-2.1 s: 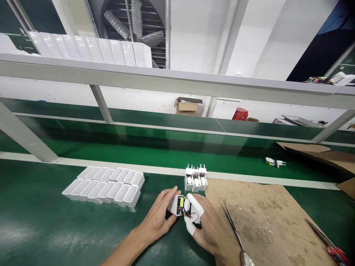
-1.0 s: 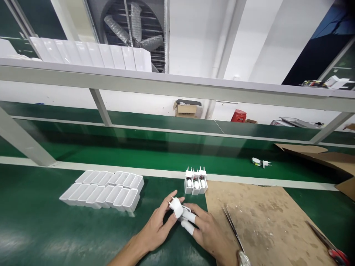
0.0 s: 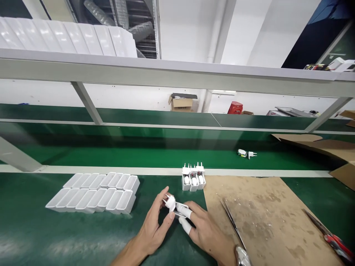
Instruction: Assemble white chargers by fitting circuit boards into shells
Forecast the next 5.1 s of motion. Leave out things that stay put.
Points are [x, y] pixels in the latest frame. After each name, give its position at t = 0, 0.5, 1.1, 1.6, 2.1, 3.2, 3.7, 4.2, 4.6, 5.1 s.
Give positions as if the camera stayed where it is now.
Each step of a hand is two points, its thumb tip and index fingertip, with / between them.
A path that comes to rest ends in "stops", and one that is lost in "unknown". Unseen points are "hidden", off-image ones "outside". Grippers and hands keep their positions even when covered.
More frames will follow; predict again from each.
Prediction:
white charger shell: [179, 211] [178, 233] [171, 256] [185, 210] [183, 207] [181, 146] [102, 147] stops
circuit board with white plug: [173, 205] [177, 204] [178, 208] [173, 181] [169, 181] [163, 143] [153, 143] [153, 143] hidden hidden
row of white chargers: [193, 180] [193, 180] [193, 180] [193, 180] [177, 181] [157, 146] [145, 147] stops
circuit board with white plug: [246, 154] [246, 154] [246, 154] [246, 154] [246, 154] [246, 154] [246, 154] [233, 169] [214, 233] [184, 219]
white charger shell: [125, 202] [125, 202] [125, 202] [125, 202] [125, 202] hidden hidden hidden hidden [148, 208]
left hand: [169, 213]/[166, 190] [181, 231]/[168, 199] [175, 226]/[170, 204] [174, 190]/[164, 169] [180, 192]/[153, 172] [174, 147]/[154, 138] [193, 154]/[194, 143] [201, 158]/[197, 161] [164, 186]/[161, 179] [145, 214]/[146, 217]
right hand: [185, 220]/[174, 209] [187, 212]/[178, 209] [184, 215]/[176, 206] [205, 191]/[205, 178] [195, 197]/[194, 180] unknown

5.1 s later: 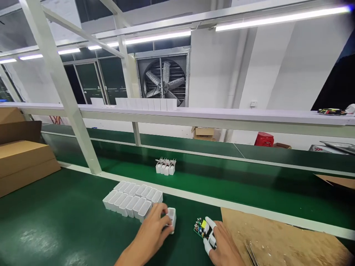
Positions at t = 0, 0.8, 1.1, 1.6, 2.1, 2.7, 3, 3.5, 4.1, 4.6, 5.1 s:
circuit board with white plug: [203, 228] [206, 213] [206, 215] [206, 214] [207, 217] [207, 219] [208, 220] [200, 216] [199, 216] [197, 215] [201, 208]
white charger shell: [171, 219] [196, 222] [195, 221] [197, 222] [198, 223] [198, 223] [198, 225] [198, 221] [202, 227] stops
left hand: [168, 224]/[169, 226] [194, 231]/[190, 200] [195, 227]/[191, 201] [197, 228]/[193, 202] [199, 229]/[195, 202] [200, 229]/[195, 202] [201, 231]/[196, 203] [194, 216]/[193, 201] [194, 220]/[196, 207] [190, 213]/[194, 210] [204, 237]/[195, 206]
right hand: [210, 238]/[204, 223] [216, 234]/[212, 213] [217, 237]/[211, 215] [217, 237]/[210, 212] [217, 237]/[211, 213] [217, 238]/[212, 213] [216, 238]/[210, 213] [206, 233]/[201, 218] [207, 231]/[199, 220] [207, 232]/[199, 220] [206, 221]/[202, 219]

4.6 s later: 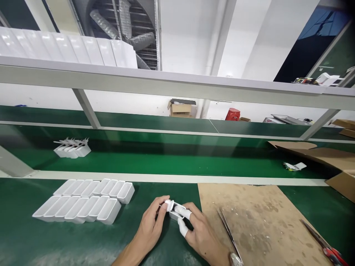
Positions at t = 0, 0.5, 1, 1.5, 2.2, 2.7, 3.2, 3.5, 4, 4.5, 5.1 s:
circuit board with white plug: [172, 207] [177, 198] [181, 196] [178, 184] [191, 185] [193, 188] stops
white charger shell: [177, 213] [177, 215] [176, 211] [179, 192] [191, 194] stops
white charger shell: [125, 192] [125, 192] [125, 192] [125, 192] [125, 192] [142, 197] [160, 203] [162, 197] [163, 195] [163, 195] [162, 204]
circuit board with white plug: [294, 167] [294, 167] [294, 167] [294, 167] [294, 167] [294, 167] [294, 167] [294, 167] [294, 167] [246, 172] outside
left hand: [164, 206]/[169, 200] [180, 229]/[169, 199] [177, 222]/[171, 201] [184, 199]/[175, 176] [193, 181]/[192, 176] [139, 196]/[138, 190] [153, 200]/[161, 195] [164, 202]/[161, 182] [164, 198]/[159, 179] [163, 200]/[160, 179] [164, 211]/[161, 187]
right hand: [183, 220]/[175, 211] [183, 213]/[178, 209] [183, 215]/[178, 206] [185, 233]/[178, 229] [192, 225]/[182, 219] unknown

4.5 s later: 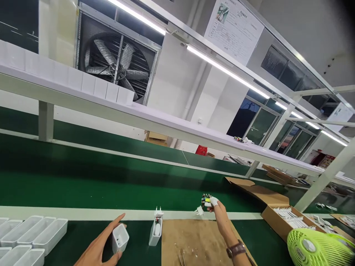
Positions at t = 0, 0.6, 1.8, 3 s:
white charger shell: [120, 239] [116, 253] [122, 259] outside
circuit board with white plug: [206, 202] outside [143, 255] [139, 260]
left hand: [119, 246]/[122, 215] [118, 261]/[122, 225] outside/[130, 237] outside/[135, 242]
right hand: [210, 194]/[206, 199] outside outside/[150, 243] outside/[143, 253]

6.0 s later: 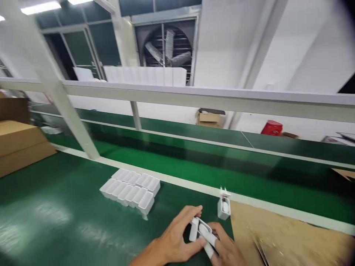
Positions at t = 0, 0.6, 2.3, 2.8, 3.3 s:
circuit board with white plug: [225, 201] [225, 201] [225, 201] [225, 199] [219, 195]
white charger shell: [224, 210] [224, 210] [224, 210] [225, 208] [219, 203]
white charger shell: [201, 231] [203, 228] [206, 225] [202, 211] [216, 203]
circuit board with white plug: [196, 228] [197, 222] [210, 212] [202, 202] [216, 195]
left hand: [203, 247]/[201, 207] [197, 230]/[202, 212] [202, 233]/[200, 203] [202, 217]/[195, 193] [222, 210]/[215, 188]
right hand: [215, 242]/[199, 228] [213, 239]/[205, 232] [213, 235]/[206, 221] [229, 221]/[228, 206] [225, 224]/[227, 201]

